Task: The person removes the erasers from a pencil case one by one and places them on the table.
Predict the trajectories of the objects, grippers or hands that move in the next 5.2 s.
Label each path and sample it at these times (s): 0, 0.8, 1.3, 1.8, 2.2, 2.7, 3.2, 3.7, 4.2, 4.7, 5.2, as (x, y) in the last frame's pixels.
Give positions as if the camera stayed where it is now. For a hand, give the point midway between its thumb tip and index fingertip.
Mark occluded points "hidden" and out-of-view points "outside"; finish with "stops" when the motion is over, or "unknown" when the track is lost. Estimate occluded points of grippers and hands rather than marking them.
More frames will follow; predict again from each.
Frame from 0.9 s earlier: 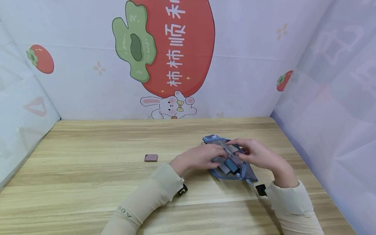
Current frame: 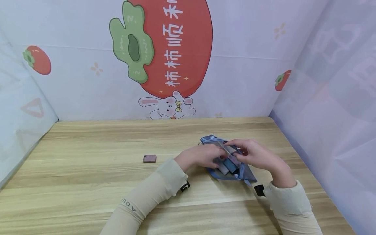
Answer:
white eraser: (222, 168) (219, 168) (219, 169) (220, 168) (220, 169) (220, 169) (220, 170) (218, 170) (213, 171) (209, 169) (203, 167)
left hand: (224, 164) (218, 168) (218, 169) (218, 167) (218, 167) (218, 168) (218, 168) (216, 170) (211, 171) (207, 169) (202, 168)

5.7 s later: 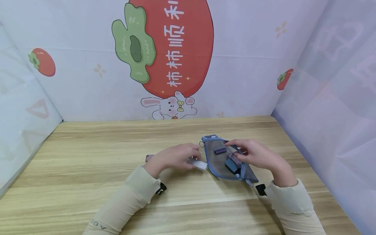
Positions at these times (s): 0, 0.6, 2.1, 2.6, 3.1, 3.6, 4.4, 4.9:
white eraser: (198, 164) (194, 164) (169, 162) stops
left hand: (198, 166) (192, 164) (167, 163) (166, 165) (167, 165) (168, 166) (168, 167) (173, 161)

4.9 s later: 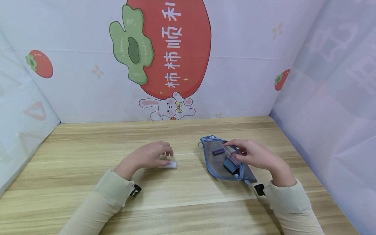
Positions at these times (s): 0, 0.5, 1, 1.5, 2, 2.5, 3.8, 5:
left hand: (171, 162) (181, 160) (191, 158) (202, 159) (214, 162) (222, 164) (229, 166) (228, 167)

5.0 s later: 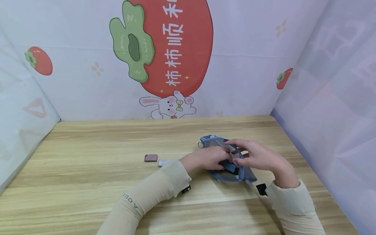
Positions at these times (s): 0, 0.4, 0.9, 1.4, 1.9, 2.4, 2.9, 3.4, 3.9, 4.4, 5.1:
blue eraser: (230, 167) (229, 167) (227, 168) (225, 168) (222, 168) (219, 168) (214, 166) (207, 164) (200, 161) (195, 162) (187, 163)
left hand: (229, 167) (228, 167) (226, 168) (225, 168) (223, 169) (219, 169) (213, 167) (206, 166) (199, 164) (193, 164) (186, 165)

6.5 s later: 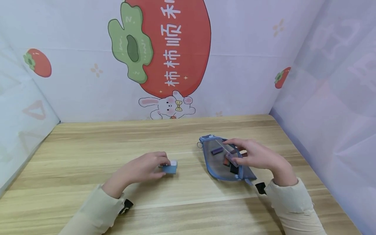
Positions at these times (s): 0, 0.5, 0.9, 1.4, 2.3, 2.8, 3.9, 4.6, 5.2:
blue eraser: (169, 169) (162, 171) (159, 172) stops
left hand: (167, 172) (160, 174) (158, 174) (156, 175) (157, 177) (157, 176) (157, 176) (159, 170) (166, 169)

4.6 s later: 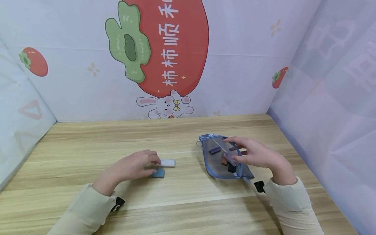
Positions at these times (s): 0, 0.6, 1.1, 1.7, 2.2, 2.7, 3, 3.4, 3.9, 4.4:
left hand: (157, 170) (164, 169) (171, 166) (179, 164) (187, 161) (199, 160) (205, 161) (213, 163) (220, 162) (225, 164)

